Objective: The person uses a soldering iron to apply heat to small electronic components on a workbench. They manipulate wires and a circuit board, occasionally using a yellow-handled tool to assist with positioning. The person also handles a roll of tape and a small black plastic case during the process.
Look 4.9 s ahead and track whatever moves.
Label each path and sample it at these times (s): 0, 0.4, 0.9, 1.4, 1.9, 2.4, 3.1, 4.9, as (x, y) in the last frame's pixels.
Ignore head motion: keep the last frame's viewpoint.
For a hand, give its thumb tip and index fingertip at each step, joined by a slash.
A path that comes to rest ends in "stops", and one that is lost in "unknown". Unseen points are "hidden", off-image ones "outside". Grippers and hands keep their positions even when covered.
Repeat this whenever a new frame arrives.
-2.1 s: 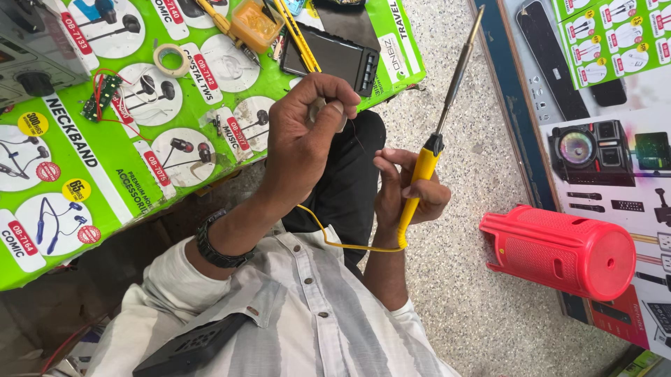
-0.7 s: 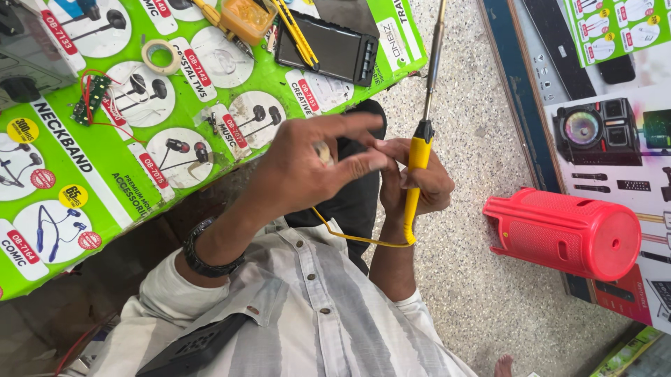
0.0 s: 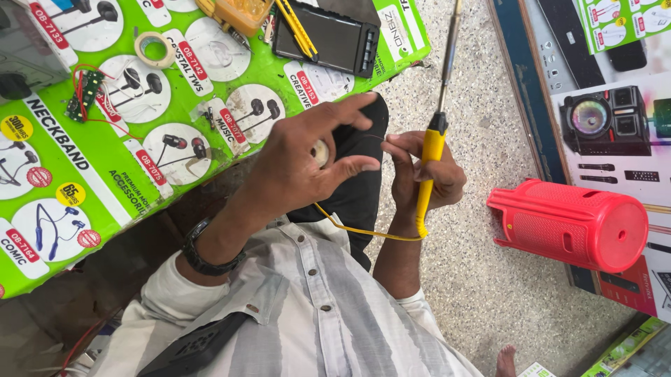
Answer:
yellow soldering iron: (436, 128) (422, 131) (432, 130) (415, 141) (445, 102) (227, 43) outside outside
small white spool of thin wire: (319, 153) (315, 155) (316, 157) (251, 159) (183, 161) outside outside hidden
yellow utility knife: (295, 24) (295, 24) (295, 24) (295, 24) (295, 24) (295, 24) (295, 24) outside
left hand: (366, 169)/(362, 108) (363, 152)/(363, 140) (361, 164)/(352, 124) (350, 171)/(346, 165) (218, 134)/(202, 137) outside outside unknown
right hand: (392, 142)/(430, 161) (377, 148)/(413, 170) (386, 148)/(428, 165) (367, 165)/(408, 179) (402, 134)/(430, 146) (212, 113)/(204, 95) outside outside

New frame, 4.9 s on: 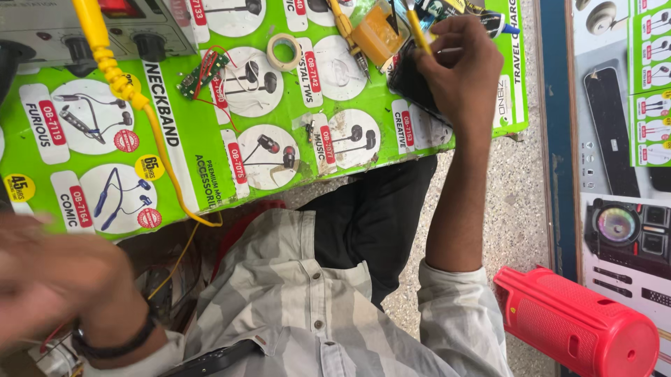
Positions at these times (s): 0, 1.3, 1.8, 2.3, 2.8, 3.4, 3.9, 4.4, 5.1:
yellow utility knife: (418, 31) (435, 81) stops
small black pointed blade: hidden hidden hidden (395, 19) (390, 24) (343, 126) (323, 134) (311, 140) (325, 138)
right hand: (424, 50)/(441, 32) (406, 14)/outside (399, 0)/outside (411, 19)/(417, 14) (404, 20)/(410, 17) (365, 128)/(371, 118) (339, 146)/(342, 137) (331, 156)/(331, 145) (341, 151)/(342, 142)

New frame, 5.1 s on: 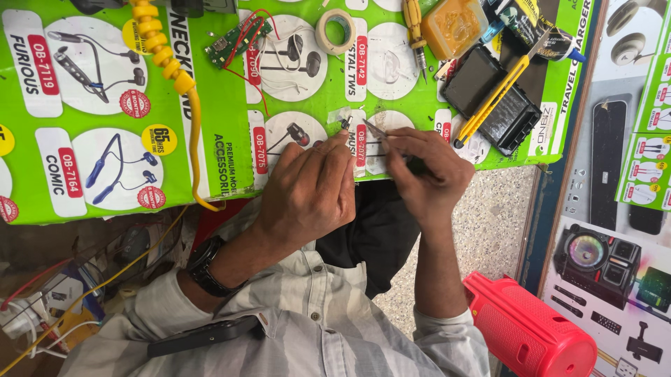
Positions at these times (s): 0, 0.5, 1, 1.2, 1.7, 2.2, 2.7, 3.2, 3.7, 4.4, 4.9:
small black pointed blade: (375, 130) (386, 141) (383, 142) (385, 140) (387, 136) (385, 131) (380, 134) (374, 135) (382, 135) (417, 106) (404, 106)
left hand: (349, 158)/(344, 148) (353, 153)/(349, 142) (355, 152)/(349, 147) (355, 152)/(350, 146) (354, 152)/(350, 145) (354, 153)/(350, 157) (353, 153)/(347, 154) (354, 156)/(348, 147) (352, 150)/(347, 149) (349, 153)/(346, 157) (339, 196)/(335, 195)
right hand: (389, 147)/(395, 139) (400, 155)/(410, 148) (400, 154)/(409, 145) (401, 152)/(411, 143) (403, 148)/(411, 139) (400, 143)/(407, 137) (392, 148)/(398, 141) (390, 149)/(393, 141) (394, 151)/(399, 145) (419, 127)/(434, 113) (437, 111)/(466, 99)

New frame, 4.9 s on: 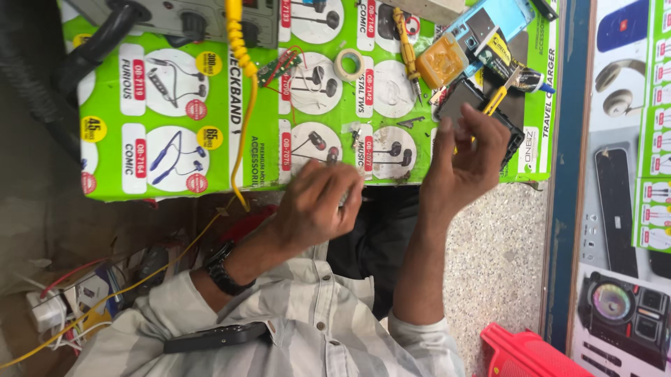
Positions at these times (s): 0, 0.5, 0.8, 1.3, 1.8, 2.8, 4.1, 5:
yellow soldering iron: (234, 15) (453, 54) (560, 73) (541, 153) (531, 178) (540, 183) (467, 157) (459, 154)
small white spool of thin wire: (344, 197) (165, 284) (164, 206) hidden hidden hidden hidden hidden
left hand: (357, 184)/(355, 180) (205, 243)/(190, 243) (210, 178)/(203, 175) (359, 131)/(356, 125) (360, 107)/(352, 109) (352, 113)/(336, 117) (362, 126)/(343, 118) (353, 122)/(344, 119)

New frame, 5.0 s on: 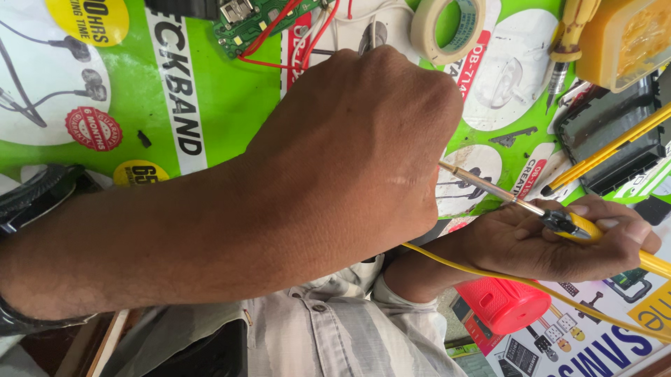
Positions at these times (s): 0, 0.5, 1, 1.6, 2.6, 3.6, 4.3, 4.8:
yellow soldering iron: (564, 222) (558, 228) (578, 233) (610, 236) (575, 222) (561, 267) (562, 266) (601, 255)
left hand: (409, 154)/(393, 142) (404, 155)/(391, 143) (397, 154)/(389, 143) (403, 159)/(394, 145) (412, 158)/(398, 148) (413, 160)/(400, 151) (415, 165)/(395, 154) (418, 168)/(395, 158)
right hand: (584, 215)/(600, 215) (585, 206)/(605, 219) (627, 232)/(632, 243) (640, 222)/outside (616, 214)/(663, 243) (666, 309)/(631, 285) (622, 253)/(654, 276) (632, 239)/(642, 243)

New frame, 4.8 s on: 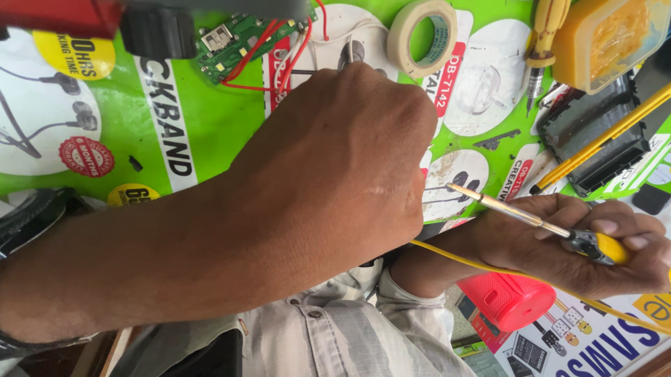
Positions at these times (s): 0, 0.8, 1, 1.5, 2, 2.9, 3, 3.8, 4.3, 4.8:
yellow soldering iron: (589, 244) (575, 235) (566, 241) (620, 243) (563, 232) (555, 232) (542, 232) (517, 221) (517, 214) (506, 208)
left hand: (399, 168)/(376, 160) (408, 164)/(376, 157) (405, 165)/(377, 158) (392, 167)/(372, 161) (413, 154)/(377, 159) (385, 163)/(359, 155) (386, 162)/(359, 156) (392, 160)/(368, 155) (435, 145)/(415, 146) (427, 148)/(406, 147)
right hand: (618, 226)/(628, 230) (621, 213)/(609, 233) (629, 234)/(616, 239) (648, 278)/(644, 234) (595, 244)/(571, 224) (585, 259)/(581, 227) (571, 255)/(577, 228) (542, 245)/(579, 237) (547, 245)/(575, 237) (534, 233)/(565, 233)

